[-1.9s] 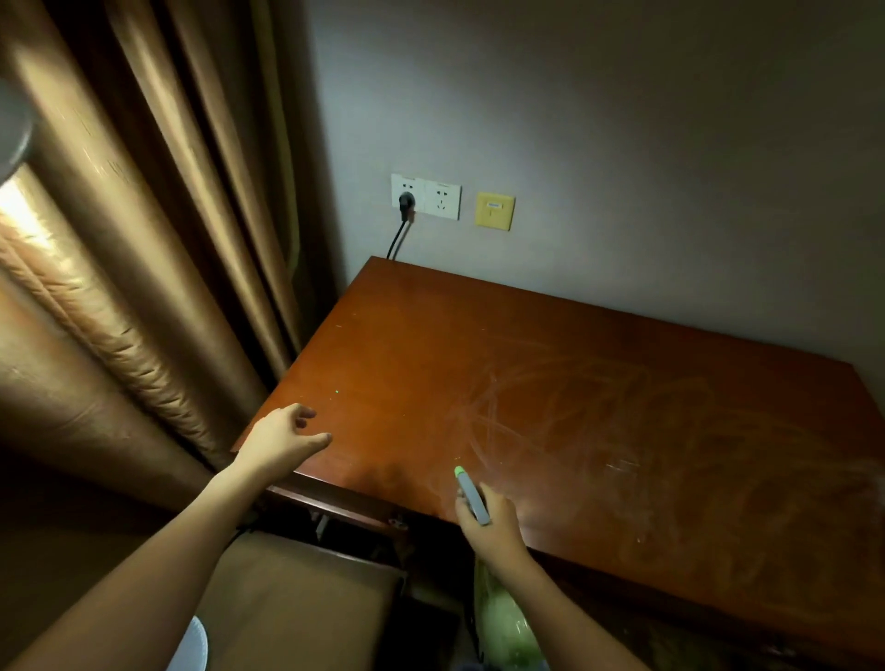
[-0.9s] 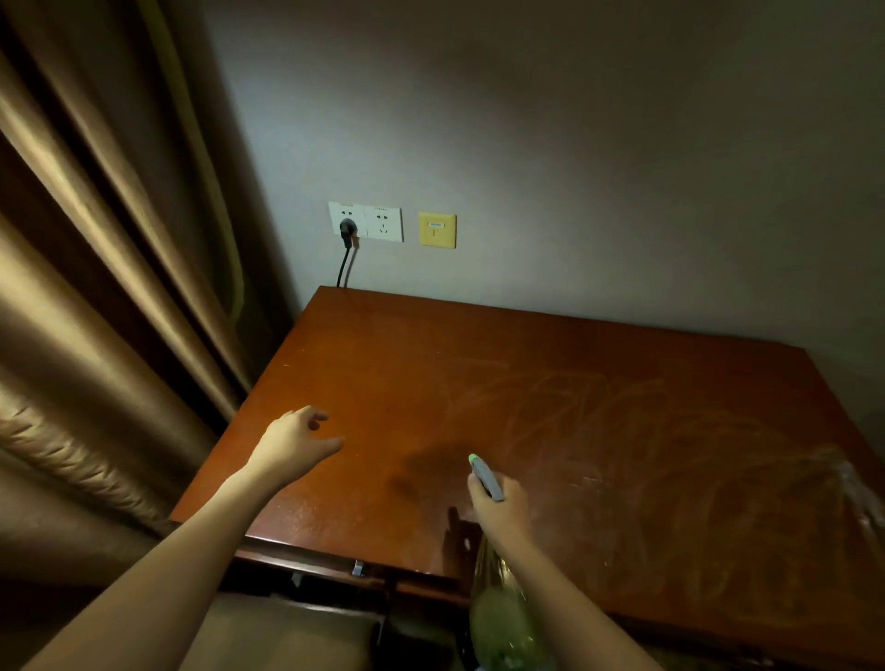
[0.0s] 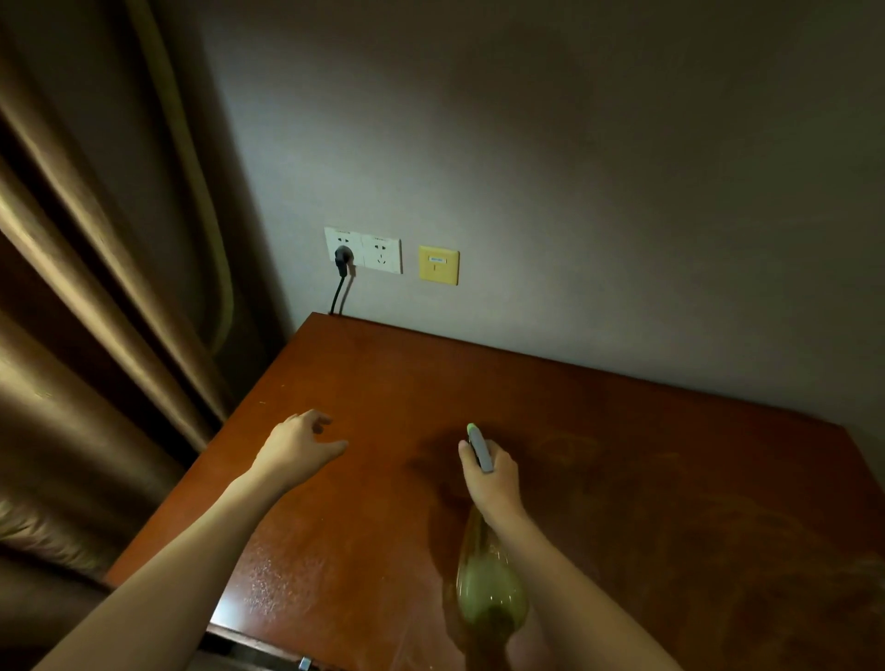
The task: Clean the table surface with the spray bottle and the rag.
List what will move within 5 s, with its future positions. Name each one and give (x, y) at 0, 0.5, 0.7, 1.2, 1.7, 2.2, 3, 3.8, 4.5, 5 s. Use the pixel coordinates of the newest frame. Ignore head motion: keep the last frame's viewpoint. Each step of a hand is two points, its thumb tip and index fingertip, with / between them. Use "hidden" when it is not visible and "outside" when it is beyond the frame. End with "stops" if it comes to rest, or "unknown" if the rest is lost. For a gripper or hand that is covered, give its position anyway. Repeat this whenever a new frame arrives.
green spray bottle with gray nozzle: (488, 546) (499, 536) (505, 537) (544, 580) outside outside outside outside outside outside
left hand: (345, 433)/(328, 408) (346, 432)/(326, 410) (361, 430)/(343, 409) (395, 435)/(376, 412) (377, 488)/(359, 453) (284, 615)/(273, 564) (336, 648)/(322, 582) (503, 612)/(479, 549) (573, 539)/(541, 491) (571, 526)/(539, 482)
right hand: (463, 440)/(463, 458) (488, 429)/(485, 445) (506, 426)/(499, 449) (543, 460)/(536, 483) (530, 529)/(524, 565) outside outside outside outside (745, 586)/(767, 629)

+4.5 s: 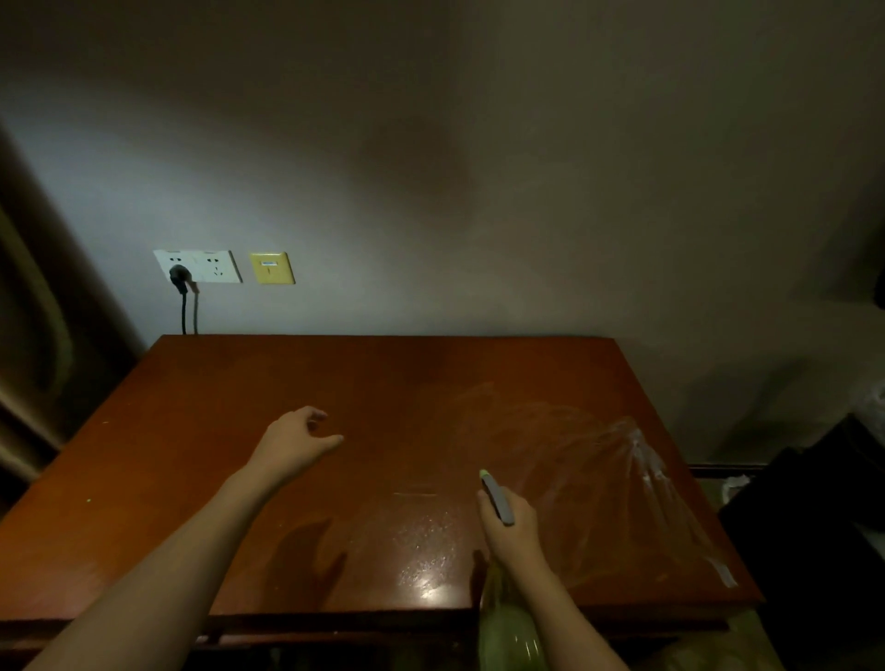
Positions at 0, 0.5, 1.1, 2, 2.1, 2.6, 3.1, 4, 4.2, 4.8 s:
green spray bottle with gray nozzle: (505, 595) (522, 530) (490, 466) (570, 483) (578, 503) (639, 591) outside outside outside (718, 560)
left hand: (345, 430)/(327, 406) (352, 426)/(333, 404) (358, 364)/(344, 348) (440, 368)/(423, 347) (451, 376)/(433, 354) (478, 452)/(456, 424) (454, 501)/(436, 461) (446, 588)/(431, 540) (470, 555)/(456, 511) (552, 436)/(533, 409)
right hand: (479, 488)/(481, 511) (480, 435)/(490, 457) (469, 384)/(472, 402) (538, 395)/(547, 416) (545, 417)/(553, 439) (586, 493)/(600, 520) (566, 562)/(583, 595) (620, 627)/outside (639, 596)/(642, 641) (670, 452)/(662, 470)

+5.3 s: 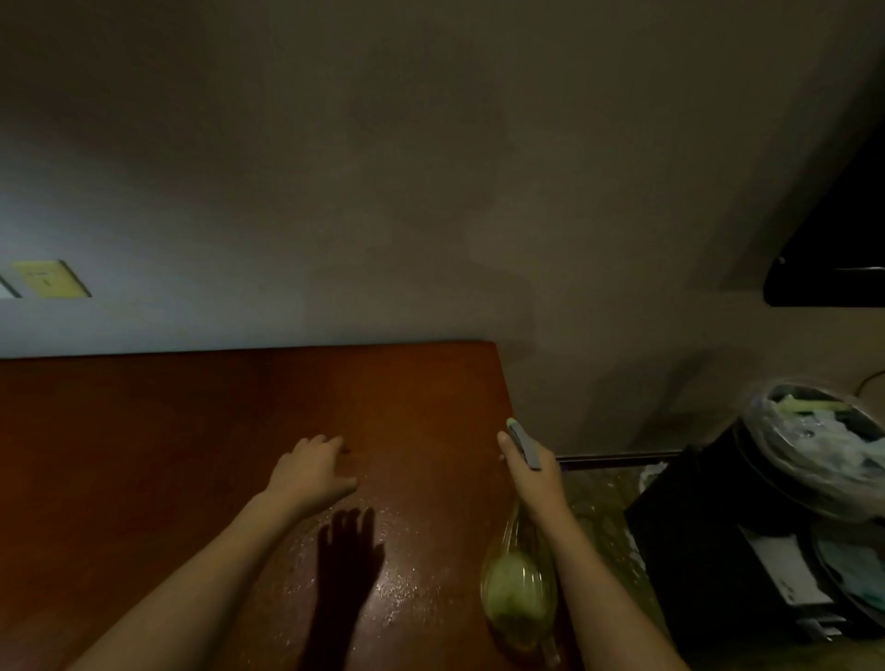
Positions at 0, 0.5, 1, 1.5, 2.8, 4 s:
green spray bottle with gray nozzle: (520, 551) (570, 657) outside outside outside outside
left hand: (361, 468)/(351, 433) (393, 491)/(384, 452) (343, 654)/(333, 589) outside outside outside
right hand: (500, 433)/(499, 453) (545, 525)/(541, 557) outside outside outside outside

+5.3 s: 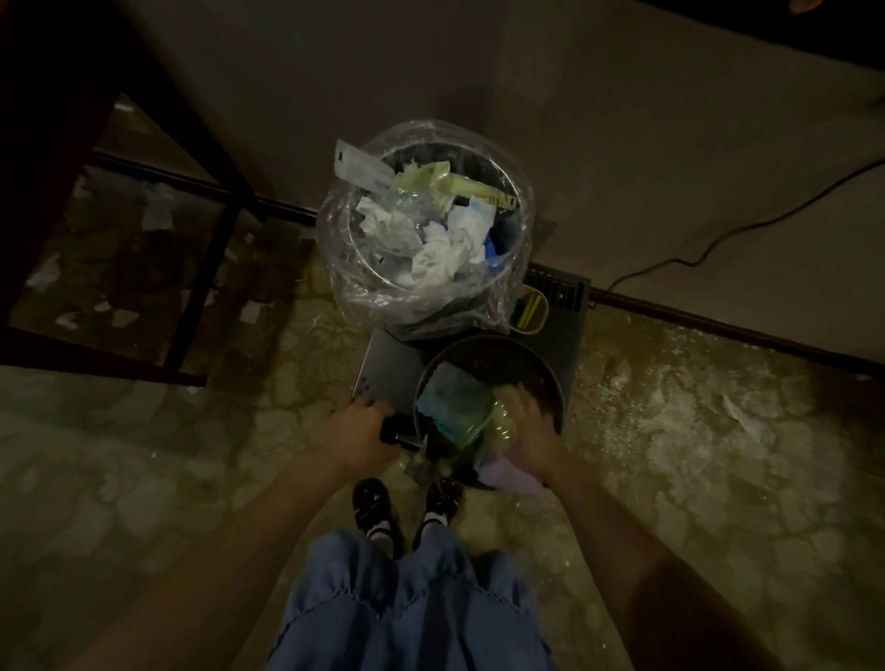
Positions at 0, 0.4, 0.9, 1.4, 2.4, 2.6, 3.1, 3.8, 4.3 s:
green spray bottle with gray nozzle: (477, 436) (474, 425) (498, 393) (530, 374) (537, 383) (537, 383) (537, 383) hidden hidden
blue rag: (454, 400) (454, 400) (454, 400) (454, 400) (446, 404) (448, 406) (434, 385) outside outside
left hand: (400, 439)/(396, 406) (410, 440)/(404, 411) (401, 405)/(396, 377) (408, 413)/(401, 385) (367, 437)/(363, 407) (372, 436)/(370, 406) (364, 395)/(359, 364) outside outside
right hand: (504, 444)/(496, 392) (480, 440)/(465, 399) (497, 416)/(510, 380) (519, 395)/(531, 376) (458, 405)/(483, 373) (461, 402)/(478, 382) (429, 395)/(440, 394) outside outside

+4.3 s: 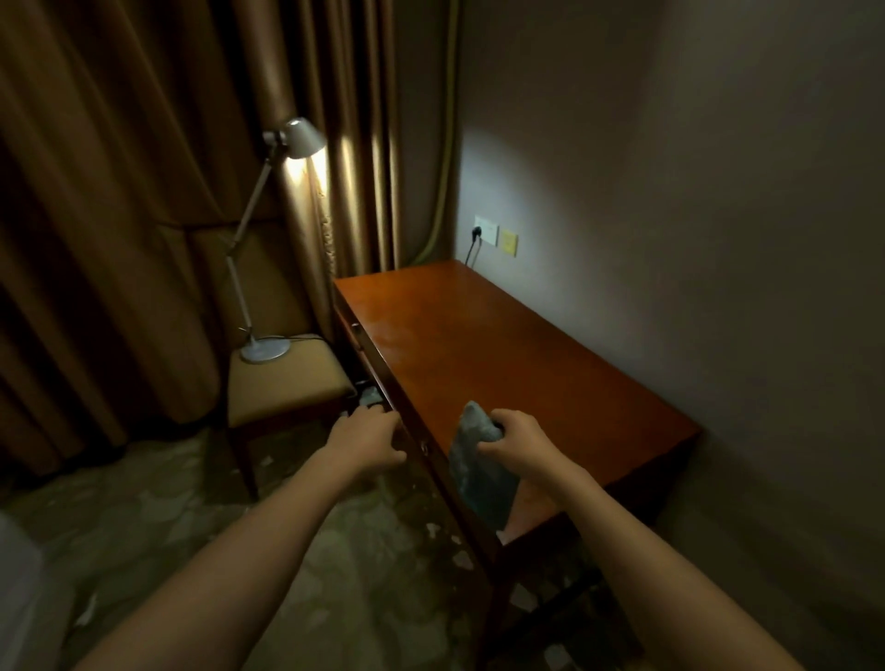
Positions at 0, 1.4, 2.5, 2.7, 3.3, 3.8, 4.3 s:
blue rag: (483, 465) (352, 276) (406, 278) (409, 277) (428, 261) (450, 260) (454, 262)
left hand: (408, 447)/(403, 421) (318, 280)/(320, 277) (387, 291)/(389, 287) (391, 289)/(390, 288) (405, 276)/(406, 275) stops
right hand: (477, 443)/(479, 438) (360, 278)/(362, 272) (408, 284)/(411, 284) (405, 282)/(412, 292) (418, 267)/(431, 266) (443, 262)/(458, 260) (446, 265)/(462, 265)

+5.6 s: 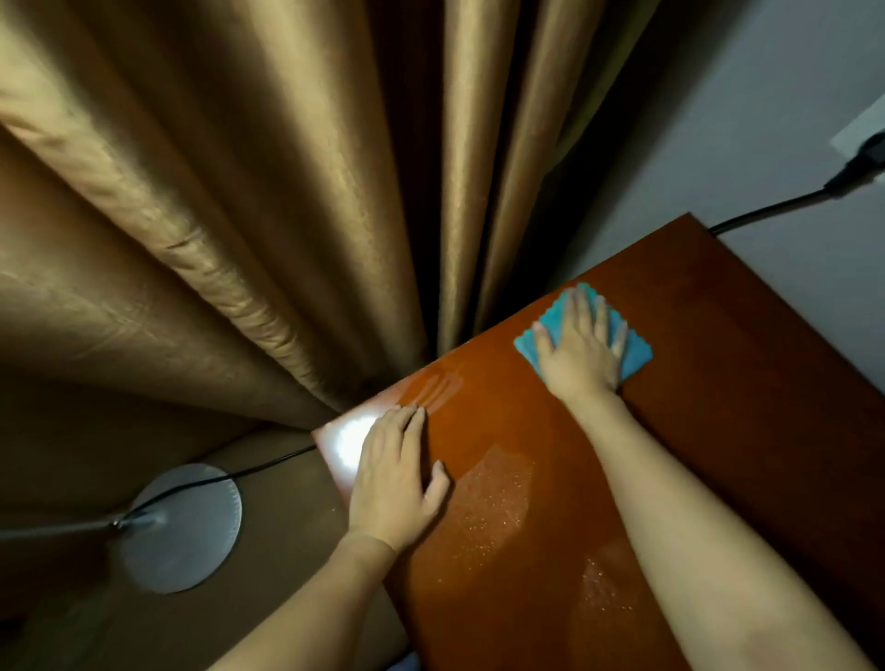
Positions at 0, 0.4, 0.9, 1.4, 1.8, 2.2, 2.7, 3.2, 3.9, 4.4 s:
blue rag: (582, 342) (545, 412) (477, 420) (397, 423) (490, 413) (437, 528) (406, 547) (382, 426) (426, 573) (525, 541)
left hand: (443, 460)/(416, 416) (427, 451)/(405, 403) (386, 462)/(369, 411) (321, 492)/(316, 450) (317, 490)/(307, 437) (322, 519)/(323, 473) (310, 496)/(305, 447) (272, 503)/(266, 456) (343, 484)/(343, 433) (435, 500)/(438, 451)
right hand: (536, 321)/(570, 287) (498, 407)/(523, 360) (434, 434)/(456, 382) (346, 441)/(368, 389) (436, 401)/(467, 353) (383, 557)/(387, 490) (361, 599)/(377, 517) (325, 435)/(335, 377) (380, 624)/(398, 538) (469, 548)/(502, 481)

